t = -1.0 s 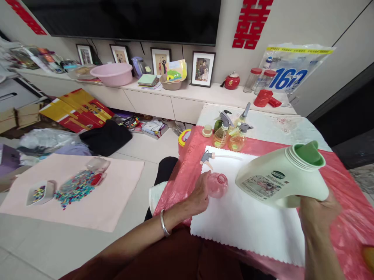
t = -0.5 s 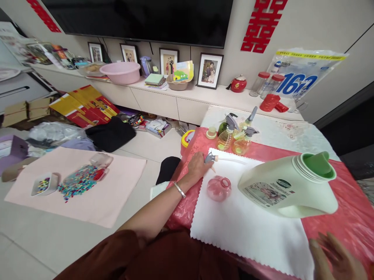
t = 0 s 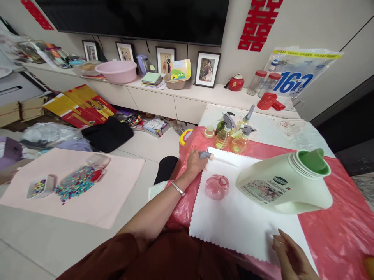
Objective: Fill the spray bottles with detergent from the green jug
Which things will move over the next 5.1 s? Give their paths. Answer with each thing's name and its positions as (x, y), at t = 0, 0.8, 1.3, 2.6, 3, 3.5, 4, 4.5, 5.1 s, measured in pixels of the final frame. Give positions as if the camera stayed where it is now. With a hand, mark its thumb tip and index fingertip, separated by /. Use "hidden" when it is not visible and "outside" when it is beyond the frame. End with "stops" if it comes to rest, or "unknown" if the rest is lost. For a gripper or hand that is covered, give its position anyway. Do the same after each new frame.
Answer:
pink spray bottle: (217, 187) (217, 187) (217, 187) (217, 187) (219, 194) (218, 194) hidden hidden (217, 195)
grey and pink spray head: (205, 156) (186, 146) (218, 165) (228, 178) (225, 180) stops
left hand: (205, 159)/(204, 155) (192, 148)/(190, 140) (221, 169)/(226, 165) (229, 183)/(230, 179) (226, 188)/(220, 172) (223, 186)/(222, 180) (228, 189)/(226, 180) (227, 185)/(224, 182) (230, 190)/(222, 181)
right hand: (272, 241)/(278, 234) (266, 237)/(268, 227) (256, 227)/(257, 217) (226, 182)/(224, 179) (226, 184)/(224, 179) stops

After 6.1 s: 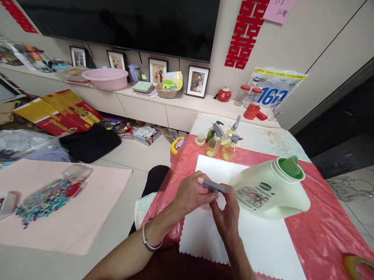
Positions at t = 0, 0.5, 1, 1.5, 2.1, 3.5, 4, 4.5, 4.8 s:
pink spray bottle: hidden hidden hidden hidden hidden (204, 198) (204, 199) (220, 210) (231, 231)
grey and pink spray head: (214, 186) (214, 185) (214, 187) (214, 186) (214, 188) (216, 188) (220, 186) (259, 196) (263, 216)
left hand: (217, 196)/(211, 192) (215, 196)/(211, 188) (213, 195)/(207, 189) (215, 195)/(207, 190) (218, 197)/(207, 191) (205, 207)/(209, 186) (210, 215)/(212, 186) (211, 237)/(218, 196) (226, 250)/(234, 215)
right hand: (214, 193)/(216, 187) (212, 193)/(216, 188) (212, 193)/(214, 188) (212, 194)/(213, 187) (212, 195)/(212, 187) (208, 193)/(214, 189) (213, 194)/(216, 186) (243, 206)/(247, 194) (254, 227)/(252, 214)

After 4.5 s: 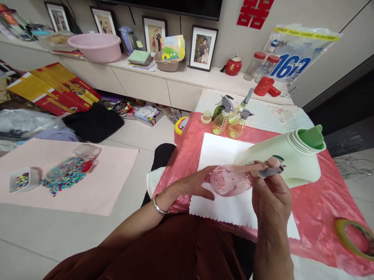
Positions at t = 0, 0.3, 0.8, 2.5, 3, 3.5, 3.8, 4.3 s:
pink spray bottle: (229, 180) (239, 197) (326, 218) (318, 134) hidden hidden hidden hidden
grey and pink spray head: (270, 168) (272, 185) outside (333, 128) stops
yellow spray bottle: (236, 128) (236, 128) (236, 128) (236, 128) (236, 131) (235, 134) (220, 166) hidden
grey and pale green spray head: (245, 114) (245, 114) (245, 114) (245, 114) (247, 114) (251, 113) (224, 144) (224, 154)
left hand: (219, 202)/(226, 169) (235, 211)/(242, 185) (218, 174)/(222, 169) (210, 167)/(217, 166) (210, 167)/(218, 165) (217, 171)/(212, 154) (230, 179)/(215, 153) unknown
right hand: (254, 176)/(257, 166) (263, 193)/(262, 183) outside (283, 99)/(279, 101) unknown

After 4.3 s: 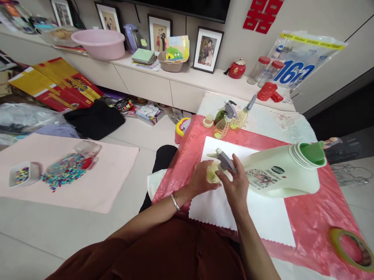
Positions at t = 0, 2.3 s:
grey and pale green spray head: (225, 160) (251, 153)
right hand: (219, 170)/(233, 156) (234, 155)/(237, 145)

